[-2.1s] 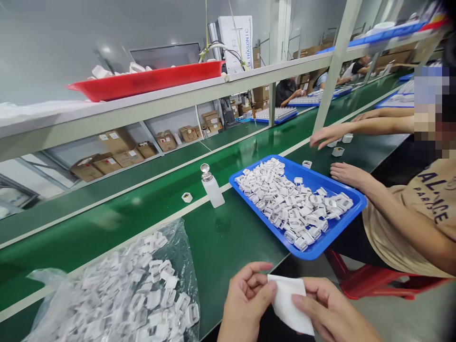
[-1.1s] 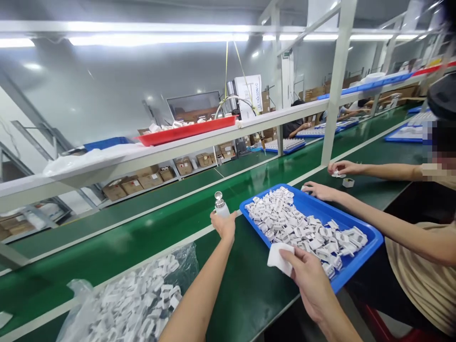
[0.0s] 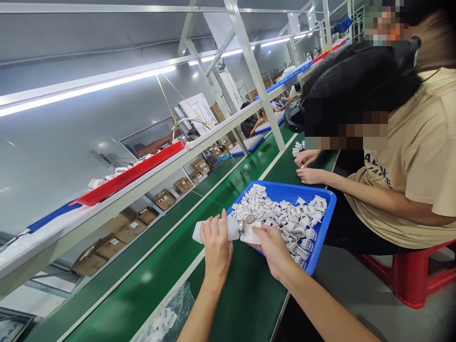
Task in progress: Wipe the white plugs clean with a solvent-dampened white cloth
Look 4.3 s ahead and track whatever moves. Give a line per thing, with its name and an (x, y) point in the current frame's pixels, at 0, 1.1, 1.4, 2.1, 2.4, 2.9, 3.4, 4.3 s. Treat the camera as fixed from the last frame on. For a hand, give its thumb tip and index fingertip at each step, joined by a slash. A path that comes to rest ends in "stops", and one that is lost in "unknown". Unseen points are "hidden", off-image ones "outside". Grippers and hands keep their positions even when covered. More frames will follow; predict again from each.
white cloth: (251, 232) (239, 240) (240, 261) (248, 279) (242, 290) (239, 300) (244, 304) (251, 317)
translucent solvent bottle with metal cap: (217, 230) (222, 240) (208, 242) stops
left hand: (221, 235)/(225, 211) (231, 242)/(222, 232) (210, 234)/(205, 234) (221, 277)/(214, 266) (237, 298)/(242, 297) (241, 296)/(241, 307) (240, 303)/(239, 315) (243, 315)/(246, 327)
right hand: (249, 221)/(246, 226) (237, 229)/(236, 234) (233, 251)/(236, 253) (240, 271)/(242, 279) (239, 282)/(239, 282) (250, 260)/(241, 264) (263, 275)/(253, 282) (265, 287)/(267, 293)

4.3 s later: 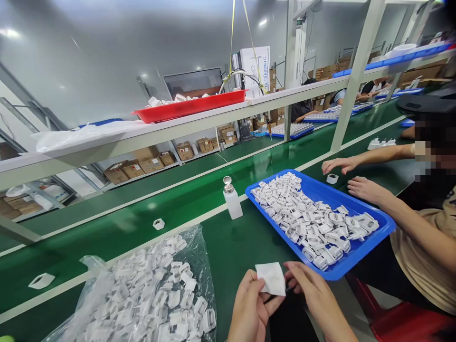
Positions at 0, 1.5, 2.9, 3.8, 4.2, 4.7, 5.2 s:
white cloth: (271, 278) (287, 258) (271, 262) (283, 287) (265, 267) (278, 274) (276, 279)
white two-pin plug: hidden (255, 274) (254, 276) (279, 293) (264, 275) (263, 273) (263, 277)
left hand: (266, 274)/(262, 283) (251, 265)/(250, 263) (254, 287)/(249, 260) (275, 299)/(273, 286) (259, 279)/(266, 272) (259, 281)/(261, 268) (259, 283)/(263, 271)
right hand: (291, 263)/(285, 267) (290, 268)/(287, 261) (274, 262)/(271, 262) (288, 294)/(275, 286) (274, 278)/(262, 268) (282, 275)/(275, 274) (280, 281)/(272, 271)

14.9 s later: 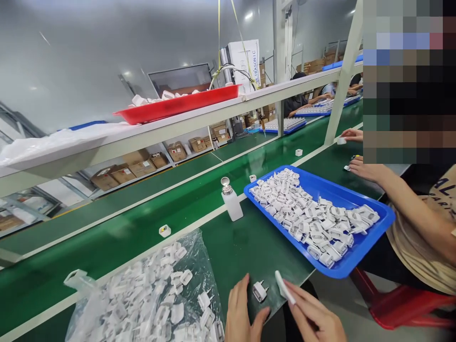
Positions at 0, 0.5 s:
white cloth: (284, 287) (259, 290)
left hand: (258, 306)/(250, 279) (254, 307)/(261, 286)
right hand: (290, 306)/(281, 287) (268, 305)/(251, 287)

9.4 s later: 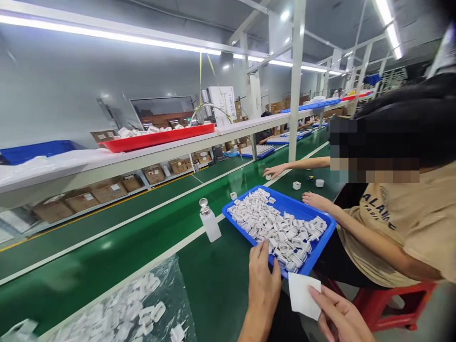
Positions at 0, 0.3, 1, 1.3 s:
white cloth: (304, 294) (264, 299) (230, 218) (228, 220)
translucent solvent bottle with metal cap: (209, 224) (209, 224) (205, 223) (199, 220)
left hand: (271, 259)/(271, 241) (219, 271)/(212, 258) (210, 226)/(210, 210) (202, 225)/(208, 205)
right hand: (309, 286)/(300, 297) (264, 289)/(260, 294) (231, 209)/(230, 209) (228, 210)/(226, 211)

